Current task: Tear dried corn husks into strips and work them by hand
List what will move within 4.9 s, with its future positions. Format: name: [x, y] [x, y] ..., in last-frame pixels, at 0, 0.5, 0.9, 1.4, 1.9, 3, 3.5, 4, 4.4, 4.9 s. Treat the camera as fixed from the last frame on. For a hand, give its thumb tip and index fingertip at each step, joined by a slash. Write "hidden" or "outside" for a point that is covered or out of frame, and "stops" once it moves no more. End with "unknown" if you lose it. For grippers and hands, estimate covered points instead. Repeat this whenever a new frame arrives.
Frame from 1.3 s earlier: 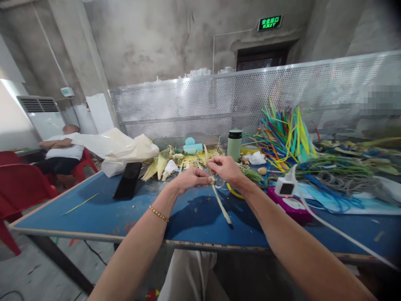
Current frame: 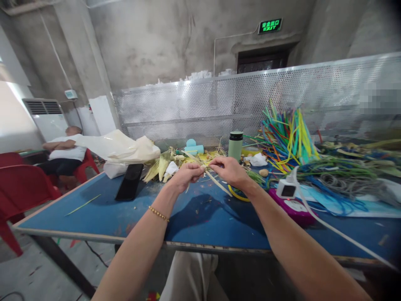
knotted pale corn husk strips: [206, 171] [206, 170] [205, 169] [205, 169] [199, 168] [198, 170] [197, 168] [208, 169] stops
left hand: [207, 168]/[201, 176] [208, 172]/[202, 174] [207, 171]/[201, 174] [206, 170]/[200, 173] [201, 166]/[201, 166] [200, 160]/[200, 162] [201, 163]/[201, 163] [212, 172]/[209, 173] [210, 169]/[208, 172] [208, 169]/[206, 171]
right hand: [211, 166]/[210, 167] [208, 170]/[209, 174] [210, 169]/[211, 172] [212, 169]/[213, 172] [211, 163]/[212, 167] [201, 182]/[206, 189] [199, 171]/[204, 181] [211, 166]/[209, 169] [212, 166]/[211, 170] [212, 160]/[213, 166]

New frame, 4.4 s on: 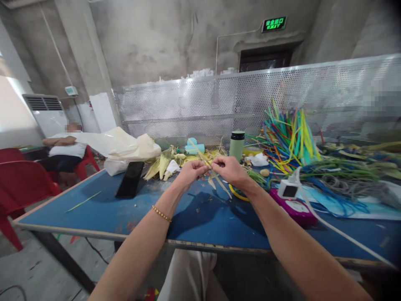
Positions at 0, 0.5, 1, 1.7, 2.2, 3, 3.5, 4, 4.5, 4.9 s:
knotted pale corn husk strips: [209, 168] [207, 167] [206, 165] [206, 166] [206, 166] [205, 164] [206, 169] [210, 174] stops
left hand: [211, 168]/[209, 171] [209, 168]/[207, 170] [207, 167]/[206, 170] [208, 164]/[208, 167] [209, 165]/[206, 171] [206, 162]/[205, 166] [207, 163]/[205, 167] [214, 172]/[211, 177] stops

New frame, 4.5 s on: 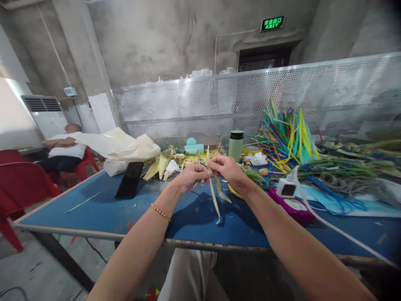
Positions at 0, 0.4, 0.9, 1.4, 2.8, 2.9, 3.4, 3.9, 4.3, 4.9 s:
knotted pale corn husk strips: [211, 175] [211, 175] [207, 169] [207, 169] [207, 165] [203, 165] [200, 169] [201, 169] [200, 169] [197, 167]
left hand: [215, 173]/[210, 178] [214, 174]/[209, 178] [208, 168]/[207, 171] [208, 169]/[206, 171] [207, 168]/[206, 170] [204, 165]/[202, 165] [202, 161]/[199, 159] [203, 160]/[201, 161] [200, 159]/[198, 160] [197, 158]/[196, 158]
right hand: [206, 163]/[211, 168] [207, 162]/[211, 168] [208, 167]/[209, 170] [209, 166]/[210, 170] [215, 160]/[212, 163] [213, 161]/[211, 165] [198, 174]/[202, 181] [201, 176]/[202, 180] [200, 177]/[203, 182] [199, 178]/[199, 182]

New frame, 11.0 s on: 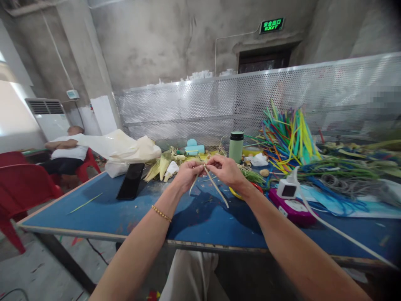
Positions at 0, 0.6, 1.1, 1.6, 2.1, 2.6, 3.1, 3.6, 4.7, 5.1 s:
left hand: [208, 167]/[206, 169] [209, 169]/[207, 171] [209, 168]/[207, 173] [205, 172]/[206, 174] [207, 171]/[207, 174] [209, 171]/[208, 176] [205, 170]/[209, 170] [208, 171]/[209, 172] [204, 164]/[201, 163] [206, 164]/[206, 162]
right hand: [208, 166]/[207, 168] [209, 169]/[209, 170] [209, 169]/[206, 168] [209, 170]/[207, 167] [211, 167]/[207, 167] [209, 167]/[208, 169] [211, 163]/[209, 165] [210, 165]/[207, 167] [199, 170]/[207, 178] [200, 168]/[209, 175]

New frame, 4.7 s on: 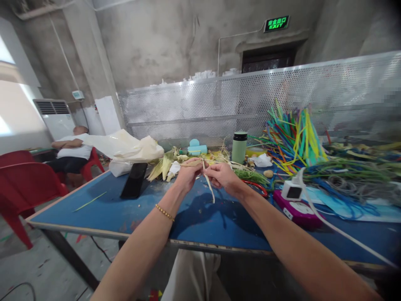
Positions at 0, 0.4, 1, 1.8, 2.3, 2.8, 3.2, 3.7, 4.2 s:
knotted pale corn husk strips: [204, 171] [207, 170] [202, 170] [213, 174] [215, 176] [215, 176] [213, 174] [212, 176] [211, 170]
left hand: [207, 164]/[204, 163] [209, 164]/[209, 162] [205, 161]/[205, 160] [216, 175]/[212, 180] [217, 177]/[216, 179] [218, 179]/[219, 177] [215, 170]/[211, 179] [217, 176]/[210, 181] [211, 171]/[211, 169]
right hand: [202, 171]/[210, 178] [203, 168]/[212, 175] [199, 174]/[209, 183] [209, 168]/[208, 169] [209, 165]/[214, 171] [209, 163]/[215, 170] [210, 164]/[213, 169] [208, 167]/[212, 172] [213, 165]/[217, 171]

